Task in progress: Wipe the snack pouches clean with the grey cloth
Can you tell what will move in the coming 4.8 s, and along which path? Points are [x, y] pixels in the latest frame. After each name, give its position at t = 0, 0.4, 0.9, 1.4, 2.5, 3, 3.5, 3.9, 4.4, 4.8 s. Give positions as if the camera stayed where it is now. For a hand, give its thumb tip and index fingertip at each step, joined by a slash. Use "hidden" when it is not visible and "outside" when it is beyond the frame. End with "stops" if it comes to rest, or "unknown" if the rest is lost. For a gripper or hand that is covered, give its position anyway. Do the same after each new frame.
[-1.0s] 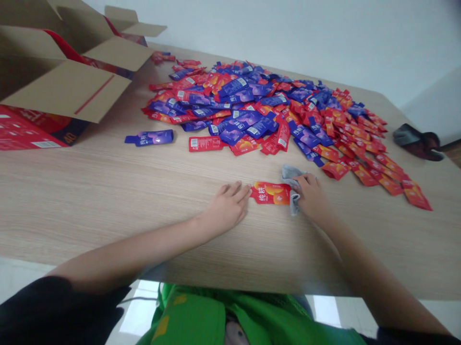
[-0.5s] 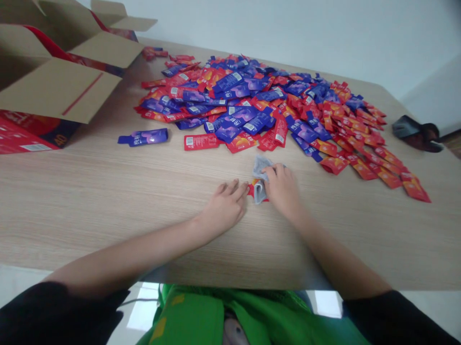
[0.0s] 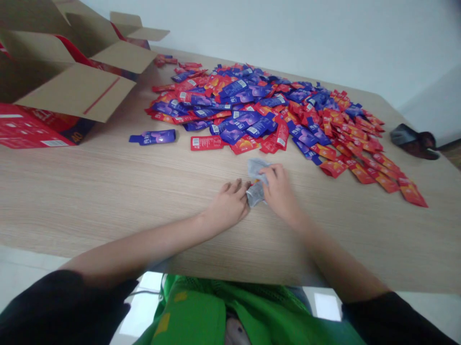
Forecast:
grey cloth: [256, 182] [294, 184] [327, 177] [312, 178] [261, 180] [249, 181] [281, 182] [288, 187] [284, 195] [259, 187]
red snack pouch: [265, 191] [271, 191] [276, 195] [273, 195] [260, 195] [280, 193] [269, 193] [270, 193] [255, 201] [251, 203]
left hand: [248, 206]/[248, 195] [249, 200]/[248, 195] [264, 193]/[262, 182] [251, 213]/[257, 196] [247, 210]/[254, 196] [248, 211]/[249, 201] [248, 208]/[254, 196] [247, 203]/[255, 192] [265, 203]/[256, 187] [258, 210]/[252, 187]
right hand: [268, 182]/[260, 174] [298, 186]/[293, 181] [342, 170]/[345, 164] [323, 171]/[325, 165] [271, 189]/[266, 180] [262, 186]/[255, 180] [288, 186]/[280, 178] [295, 189]/[288, 184] [291, 190]/[284, 183] [270, 192]/[258, 182]

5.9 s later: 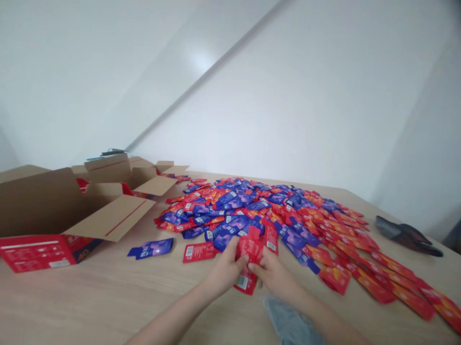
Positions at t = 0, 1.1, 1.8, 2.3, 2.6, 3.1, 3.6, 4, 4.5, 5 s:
grey cloth: [292, 323] [292, 323] [292, 323] [290, 318] [283, 306] [257, 299] [231, 298] [258, 299] [273, 302] [267, 303]
red snack pouch: [249, 261] [223, 200] stops
purple snack pouch: hidden hidden [237, 281] [250, 315] [248, 313] [240, 314] [233, 335] [247, 323] [248, 320] [248, 317]
left hand: [246, 257]/[248, 241] [224, 204]/[218, 201] [221, 207]/[223, 209] [231, 336]/[241, 314] outside/[233, 323] outside/[230, 325] outside/[231, 332] outside/[233, 330] outside/[234, 330] outside/[234, 328]
right hand: [248, 262]/[246, 253] [247, 188]/[250, 186] [261, 286]/[242, 282] [292, 322]/[285, 299] [284, 289]/[279, 287] [262, 313]/[254, 290] [228, 315]/[224, 293] [267, 299]/[254, 279] [276, 323]/[267, 293] [270, 316]/[262, 301]

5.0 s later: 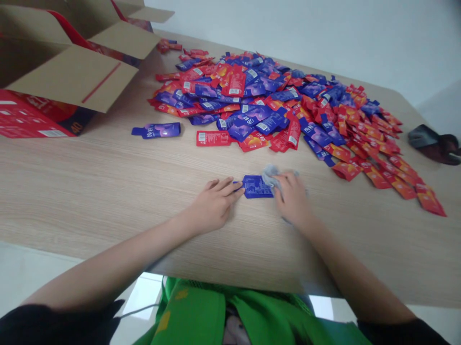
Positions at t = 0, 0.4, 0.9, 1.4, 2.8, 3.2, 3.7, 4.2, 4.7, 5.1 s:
grey cloth: [277, 180] [263, 188] [257, 171] [286, 183] [296, 187] [264, 194] [296, 190] [284, 198] [278, 194] [245, 166]
purple snack pouch: [257, 187] [254, 181] [251, 190] [258, 185] [243, 193] [250, 195] [242, 199] [260, 200] [263, 192] [277, 194]
left hand: [229, 205]/[245, 191] [229, 205]/[244, 193] [228, 207]/[245, 192] [235, 201]/[240, 190] [244, 188]/[244, 188] [248, 204]/[252, 192] [241, 192]/[244, 187] [251, 207]/[247, 196] [246, 209]/[253, 192] [249, 216]/[248, 196]
right hand: [276, 187]/[270, 179] [250, 199]/[244, 195] [259, 182]/[252, 173] [282, 186]/[274, 176] [293, 172]/[288, 165] [263, 185]/[255, 180] [294, 174]/[290, 169] [281, 188]/[276, 180] [276, 193]/[271, 184] [253, 172]/[251, 158]

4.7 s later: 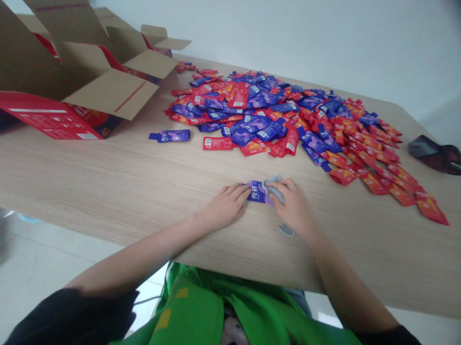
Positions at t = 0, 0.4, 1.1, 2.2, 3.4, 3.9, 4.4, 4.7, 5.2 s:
grey cloth: [277, 198] [246, 170] [276, 181] [247, 181] [282, 199] stops
purple snack pouch: [260, 193] [273, 195] [261, 194] [278, 195] [265, 122] [258, 95] [249, 97] stops
purple snack pouch: hidden hidden hidden hidden hidden hidden hidden [288, 90] [246, 172]
left hand: [244, 207]/[251, 192] [247, 213]/[246, 196] [243, 211]/[247, 191] [241, 206]/[244, 196] [264, 126]/[262, 118] [252, 95]/[251, 94] [250, 95]/[249, 91] [256, 98]/[255, 105] [243, 158]/[233, 161]
right hand: [273, 194]/[269, 186] [250, 172]/[250, 160] [285, 177]/[278, 164] [254, 184]/[250, 170] [271, 119]/[271, 117] [273, 99]/[270, 95] unknown

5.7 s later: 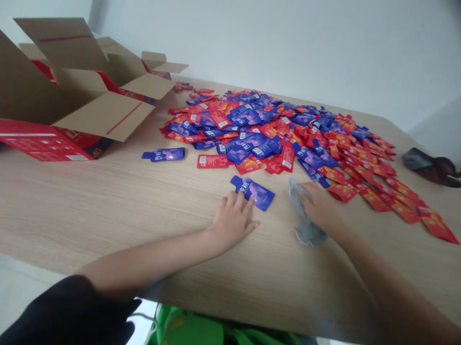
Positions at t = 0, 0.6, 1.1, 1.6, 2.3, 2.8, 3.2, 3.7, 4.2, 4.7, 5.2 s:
grey cloth: [305, 214] [265, 191] [266, 192] [251, 198] [261, 201] [281, 195] [302, 197] [272, 199] [248, 202] [282, 207] [282, 210]
purple snack pouch: [254, 194] [258, 197] [258, 198] [267, 221] [263, 214] [260, 210] [265, 211] [257, 213] [277, 211] [264, 212] [264, 212]
left hand: [257, 224]/[253, 199] [259, 218]/[261, 198] [259, 222]/[264, 199] [269, 246]/[272, 218] [249, 230]/[247, 218] [253, 243]/[249, 216] [248, 239]/[248, 215] [243, 231]/[247, 214] [244, 232]/[244, 220] [242, 230]/[248, 215] [240, 229]/[248, 215]
right hand: [299, 193]/[290, 185] [254, 175]/[246, 173] [258, 174]/[250, 171] [260, 193]/[248, 192] [252, 211]/[250, 197] [282, 198]/[272, 183] [307, 187]/[296, 177] [271, 205]/[270, 192] [254, 203]/[247, 190] [287, 202]/[275, 191] [289, 209]/[279, 209]

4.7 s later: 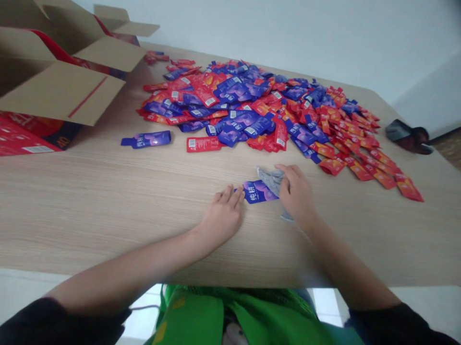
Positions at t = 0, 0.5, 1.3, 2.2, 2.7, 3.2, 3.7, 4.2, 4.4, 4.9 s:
grey cloth: [275, 185] [275, 188] [258, 198] [298, 191] [287, 180] [276, 182] [300, 190] [301, 193] [260, 176] [290, 178]
left hand: [239, 210]/[243, 195] [237, 210]/[244, 196] [238, 212]/[242, 200] [238, 211]/[246, 197] [238, 210]/[246, 197] [237, 207]/[245, 196] [258, 198]/[253, 180] [247, 206]/[247, 192] [240, 209]/[243, 193] [234, 209]/[242, 193]
right hand: [281, 180]/[269, 170] [283, 186]/[273, 187] [270, 199]/[257, 200] [298, 176]/[288, 174] [288, 179]/[282, 169] [281, 186]/[268, 179] [310, 184]/[298, 179] [309, 182]/[297, 175] [269, 176]/[257, 166] [287, 178]/[282, 167]

